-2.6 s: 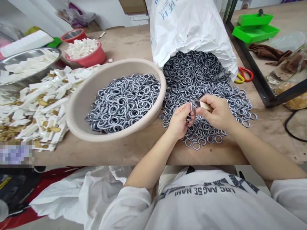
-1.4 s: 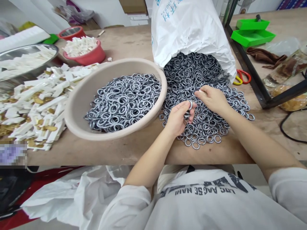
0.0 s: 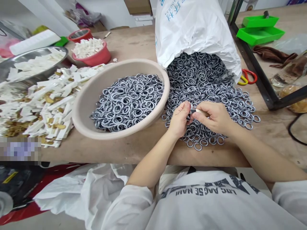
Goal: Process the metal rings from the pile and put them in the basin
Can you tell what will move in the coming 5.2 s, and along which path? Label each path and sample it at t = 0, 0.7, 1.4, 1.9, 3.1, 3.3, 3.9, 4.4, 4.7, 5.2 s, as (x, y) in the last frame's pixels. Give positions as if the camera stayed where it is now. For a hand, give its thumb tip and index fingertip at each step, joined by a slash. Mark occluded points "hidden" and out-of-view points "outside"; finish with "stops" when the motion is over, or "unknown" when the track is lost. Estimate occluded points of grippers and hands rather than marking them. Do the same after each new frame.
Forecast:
small white-handled knife: (199, 112) (191, 89) (203, 104) (202, 110) (205, 99) (209, 102) (207, 112) (209, 110) (211, 101) (206, 109)
handful of metal rings: (189, 112) (182, 109) (194, 111) (191, 113) (186, 109) (190, 111) (194, 109) (195, 108) (195, 110) (192, 109)
left hand: (190, 101)/(190, 111) (183, 99)/(186, 99) (197, 104)/(196, 112) (195, 103)/(194, 111) (191, 101)/(191, 103) (195, 103)/(195, 106) (194, 102)/(193, 104) (201, 108)/(198, 108) (200, 108)/(198, 110) (197, 107)/(195, 109)
right hand: (193, 115)/(199, 119) (190, 89)/(192, 88) (198, 105)/(201, 110) (196, 113)/(204, 116) (198, 101)/(201, 105) (200, 103)/(202, 107) (198, 102)/(200, 108) (200, 101)/(200, 104) (204, 99)/(201, 102) (201, 109)/(202, 114)

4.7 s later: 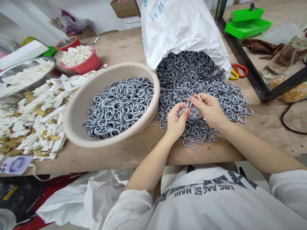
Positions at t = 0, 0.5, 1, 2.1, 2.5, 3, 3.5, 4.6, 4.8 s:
small white-handled knife: (200, 99) (196, 108) (199, 103) (202, 103) (202, 102) (204, 102) hidden (196, 103) (198, 103)
handful of metal rings: (186, 109) (183, 109) (185, 110) (186, 109) (186, 112) (187, 111) (190, 113) (187, 114) (190, 114)
left hand: (190, 107)/(189, 109) (186, 106)/(186, 108) (192, 110)/(192, 110) (189, 107)/(192, 108) (191, 110)/(193, 110) (192, 110)/(194, 112) (197, 116)/(197, 118) (184, 100)/(191, 104) (190, 103)/(194, 107)
right hand: (192, 98)/(191, 101) (190, 108)/(194, 113) (189, 104)/(188, 104) (190, 106)/(189, 99) (190, 105)/(189, 102) (193, 103)/(200, 108) (195, 103)/(209, 109) (187, 105)/(189, 105) (190, 102)/(188, 103)

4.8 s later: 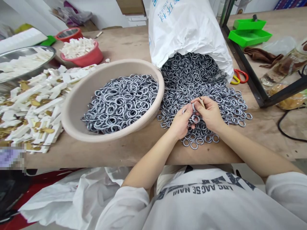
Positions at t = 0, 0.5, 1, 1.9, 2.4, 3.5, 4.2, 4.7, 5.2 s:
small white-handled knife: (202, 103) (196, 106) (197, 112) (208, 114) (183, 77) (207, 104) (207, 102) (199, 111) (208, 106)
handful of metal rings: (193, 114) (191, 115) (187, 115) (175, 108) hidden hidden hidden hidden hidden
handful of metal rings: hidden hidden hidden hidden hidden (197, 104) (196, 109) (192, 110) (196, 111)
left hand: (194, 104)/(197, 108) (192, 103)/(193, 108) (189, 100)/(189, 109) (174, 94)/(178, 102) (126, 91)/(110, 79) (199, 107)/(199, 104) (200, 104)/(195, 109) (196, 103)/(191, 108) (201, 106)/(195, 111)
right hand: (194, 103)/(192, 103) (190, 109)/(189, 105) (191, 115)/(197, 114) (199, 116)/(202, 116) (174, 82)/(173, 79) (199, 107)/(201, 108) (200, 102)/(204, 106) (195, 114)/(199, 116) (198, 106)/(199, 103)

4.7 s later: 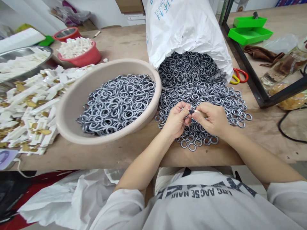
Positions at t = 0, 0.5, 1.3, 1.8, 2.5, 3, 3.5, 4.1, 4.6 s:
small white-handled knife: (197, 112) (205, 108) (198, 110) (208, 104) (197, 113) (213, 100) (211, 103) (202, 110) (210, 98)
handful of metal rings: (189, 112) (193, 112) (185, 115) (192, 108) (189, 111) (194, 115) (191, 113) (191, 114) (199, 120)
left hand: (193, 105)/(189, 109) (198, 107)/(193, 112) (185, 98)/(195, 104) (192, 103)/(192, 108) (189, 102)/(190, 110) (197, 107)/(195, 116) (192, 103)/(192, 112) (193, 105)/(192, 114) (201, 113)/(199, 122)
right hand: (192, 115)/(197, 117) (195, 107)/(197, 104) (193, 112)/(192, 110) (197, 104)/(197, 109) (192, 117)/(197, 118) (203, 100)/(203, 104) (198, 107)/(197, 105) (194, 113)/(198, 111) (204, 97)/(207, 107)

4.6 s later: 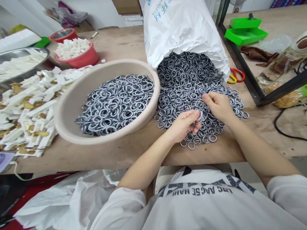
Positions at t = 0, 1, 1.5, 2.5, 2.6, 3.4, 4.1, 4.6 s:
small white-handled knife: (208, 97) (194, 106) (190, 113) (192, 99) (191, 98) (197, 107) (192, 112) (184, 90)
handful of metal rings: (198, 118) (185, 109) (182, 113) (171, 109) (172, 109) (187, 115) (184, 116) (183, 111)
left hand: (200, 111)/(198, 120) (186, 101)/(186, 110) (181, 98)/(182, 111) (168, 97)/(173, 102) (168, 96)/(174, 102) (190, 103)/(191, 110) (186, 101)/(186, 110) (187, 103)/(189, 106)
right hand: (203, 96)/(205, 106) (184, 107)/(186, 104) (185, 116)/(191, 118) (191, 99)/(191, 97) (193, 99)/(191, 95) (187, 108)/(187, 104) (186, 114)/(192, 117) (179, 93)/(183, 89)

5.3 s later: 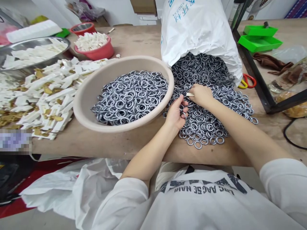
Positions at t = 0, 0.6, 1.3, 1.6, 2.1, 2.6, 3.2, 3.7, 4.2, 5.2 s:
small white-handled knife: (189, 95) (194, 108) (210, 104) (208, 106) (203, 109) (198, 94) (194, 81) (209, 100) (206, 102) (193, 90)
handful of metal rings: (183, 110) (181, 108) (197, 113) (197, 115) (194, 115) (193, 114) (184, 109) (199, 114) (197, 112) (188, 109)
left hand: (183, 94)/(184, 101) (178, 98)/(180, 99) (199, 100)/(198, 106) (201, 100)/(201, 110) (197, 98)/(197, 111) (200, 98)/(197, 112) (187, 97)/(189, 101) (204, 103)/(202, 111) (202, 102)/(199, 111) (191, 102)/(193, 99)
right hand: (189, 95)/(190, 95) (187, 112)/(186, 113) (199, 104)/(202, 107) (199, 109)/(202, 106) (200, 111)/(203, 112) unknown

